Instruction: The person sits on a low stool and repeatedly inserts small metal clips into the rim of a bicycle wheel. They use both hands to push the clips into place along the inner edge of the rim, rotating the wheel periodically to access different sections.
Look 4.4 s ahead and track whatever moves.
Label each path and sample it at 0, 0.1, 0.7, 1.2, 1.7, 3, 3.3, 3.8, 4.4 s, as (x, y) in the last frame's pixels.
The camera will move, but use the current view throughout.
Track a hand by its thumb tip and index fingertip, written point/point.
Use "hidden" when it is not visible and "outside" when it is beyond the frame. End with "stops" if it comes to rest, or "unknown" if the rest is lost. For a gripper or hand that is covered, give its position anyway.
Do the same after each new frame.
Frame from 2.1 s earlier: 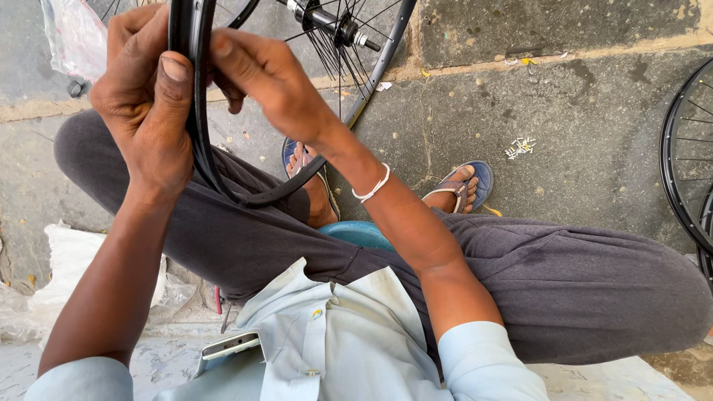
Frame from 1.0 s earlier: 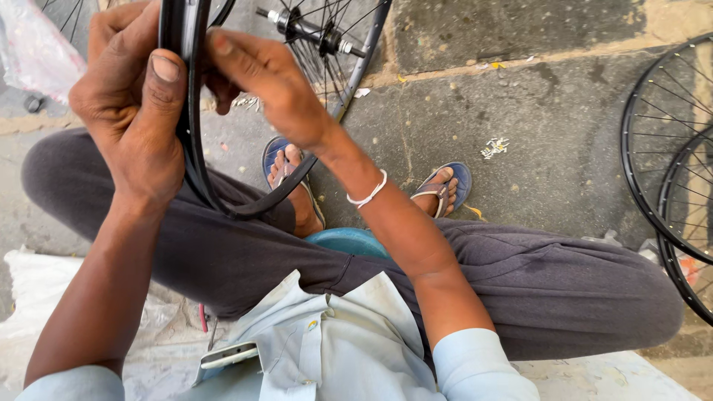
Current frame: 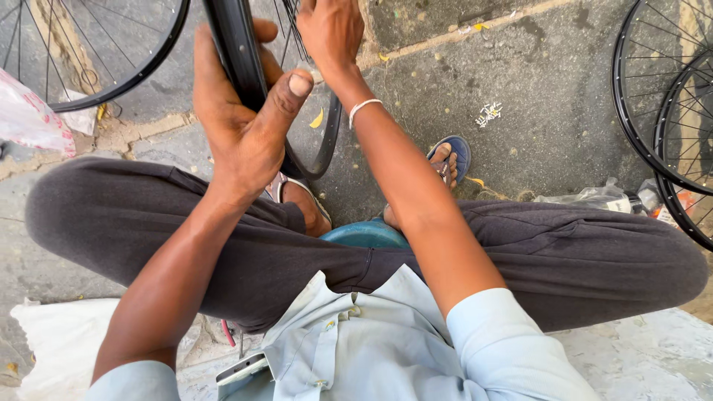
black bicycle wheel: (278, 61) (271, 59) (277, 54) (286, 44) (278, 56) (163, 89) (157, 96) (210, 86) (245, 97)
small silver spoke nipple: hidden hidden hidden hidden hidden (168, 125) (183, 141) hidden hidden
left hand: (305, 78)/(261, 45) (299, 78)/(256, 45) (308, 72)/(267, 38) (317, 56)/outside (236, 93)/(219, 79) (286, 135)/(241, 85) (290, 149)/(236, 92) (180, 151)/(216, 167) (163, 197)/(122, 157)

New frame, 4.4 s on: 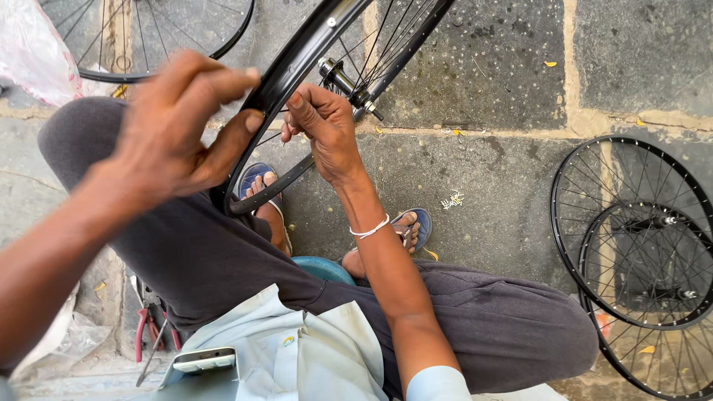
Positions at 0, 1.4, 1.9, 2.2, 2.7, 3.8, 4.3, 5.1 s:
black bicycle wheel: (332, 80) (325, 78) (320, 76) (319, 76) (322, 75) (322, 71) (305, 59) (328, 92)
left hand: (261, 111)/(253, 71) (276, 92)/(293, 91) (278, 97)/(298, 67) (256, 107)/(291, 54) (260, 60)/(276, 48) (338, 101)/(315, 67) (347, 113)/(332, 67) (365, 108)/(343, 80)
right hand: (296, 100)/(289, 119) (315, 100)/(299, 96) (320, 96)/(304, 97) (320, 101)/(304, 99) (320, 98)/(302, 100) (447, 209)/(451, 204) (453, 135)/(455, 141) (365, 182)/(353, 194)

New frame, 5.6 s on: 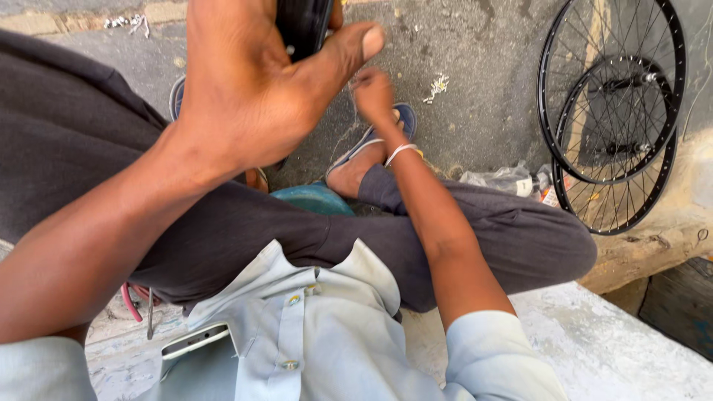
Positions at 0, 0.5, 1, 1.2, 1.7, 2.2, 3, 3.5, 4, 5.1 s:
black bicycle wheel: (301, 28) outside outside outside outside outside outside outside (415, 2) (403, 9)
left hand: (363, 34)/(331, 27) (346, 37)/outside (358, 33)/outside (370, 35)/outside (414, 54)/outside (395, 63)/outside outside (305, 49)/outside (320, 63)/outside (319, 47)/outside
right hand: (361, 82)/(360, 77) (414, 40)/(420, 16) (415, 24)/(418, 14) (410, 10)/(415, 7) outside outside outside (296, 7)/outside (335, 57)/(279, 25) (319, 51)/(286, 24)

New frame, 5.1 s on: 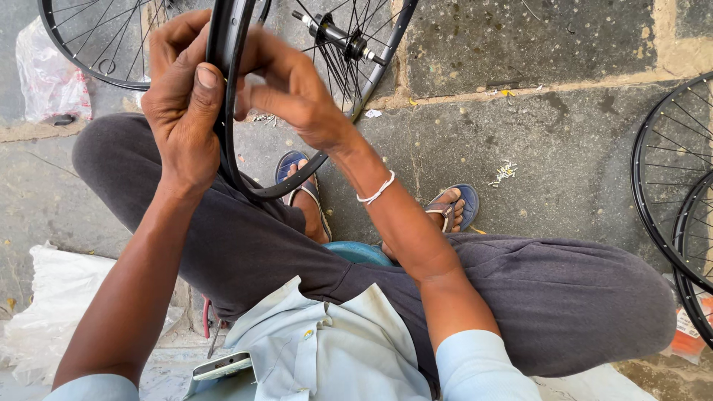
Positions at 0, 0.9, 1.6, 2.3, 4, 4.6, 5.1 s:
black bicycle wheel: (310, 61) (338, 19) outside (326, 42) (274, 61) (261, 23) (263, 13)
left hand: (212, 77)/(222, 26) outside (323, 24)/outside (312, 57)/(294, 6) (289, 53)/(264, 22) (294, 50)/(251, 16) (308, 61)/(273, 45)
right hand: (248, 90)/(237, 79) (296, 55)/(310, 42) (290, 38)/(311, 28) (362, 38)/(376, 37) (454, 54)/(458, 60) (474, 175)/(479, 172) (475, 76)/(470, 83)

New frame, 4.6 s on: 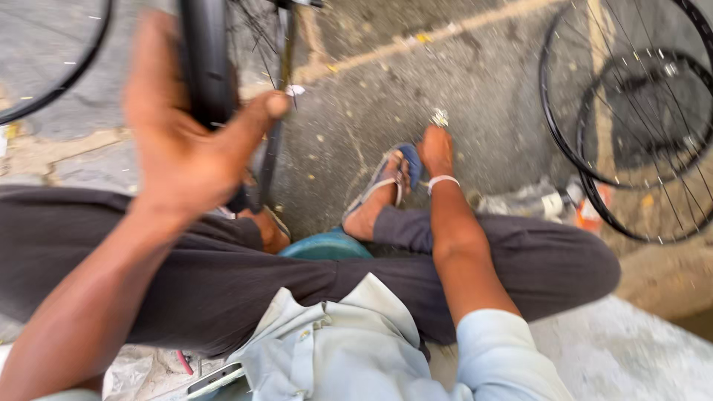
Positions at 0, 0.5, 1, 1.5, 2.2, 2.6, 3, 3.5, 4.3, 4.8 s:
black bicycle wheel: (234, 67) (235, 55) (190, 84) (181, 81) (241, 62) (272, 78) (285, 83) (293, 82) (262, 97) (244, 76)
left hand: (280, 91)/(220, 61) (301, 103)/(254, 91) (303, 112)/(249, 90) (305, 109)/(261, 83) (191, 123)/(182, 62) (200, 122)/(199, 71) (202, 130)/(200, 69) (200, 116)/(196, 57) (237, 76)/(232, 77) (293, 109)/(242, 69)
right hand: (425, 142)/(428, 138) (425, 54)/(421, 61) (259, 99)/(213, 39) (243, 99)/(196, 36) (231, 95)/(206, 106) (232, 120)/(205, 111) (234, 89)/(200, 109) (231, 125)/(196, 97) (448, 139)/(451, 137) (434, 128)/(437, 128)

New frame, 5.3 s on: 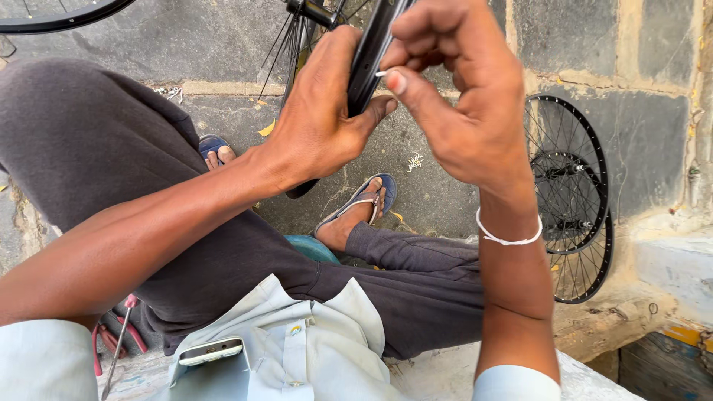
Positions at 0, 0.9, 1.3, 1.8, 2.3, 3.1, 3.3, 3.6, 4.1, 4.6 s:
black bicycle wheel: (340, 39) (291, 37) (307, 51) (349, 54) (347, 61) (343, 62) (340, 62) (343, 62) (313, 40) (321, 24)
left hand: (390, 103)/(365, 58) outside/(257, 6) outside/(291, 24) (291, 28)/outside (283, 21)/outside (274, 15)/(274, 4) (269, 8)/(264, 2) (268, 8)/(269, 15) outside outside
right hand: (397, 66)/(414, 33) (283, 9)/(268, 18) (310, 11)/(294, 33) (310, 36)/(271, 29) (291, 36)/(254, 14) (288, 28)/(260, 30) (308, 12)/(276, 25) (301, 25)/(258, 25) (288, 43)/(294, 38) (275, 28)/(297, 19)

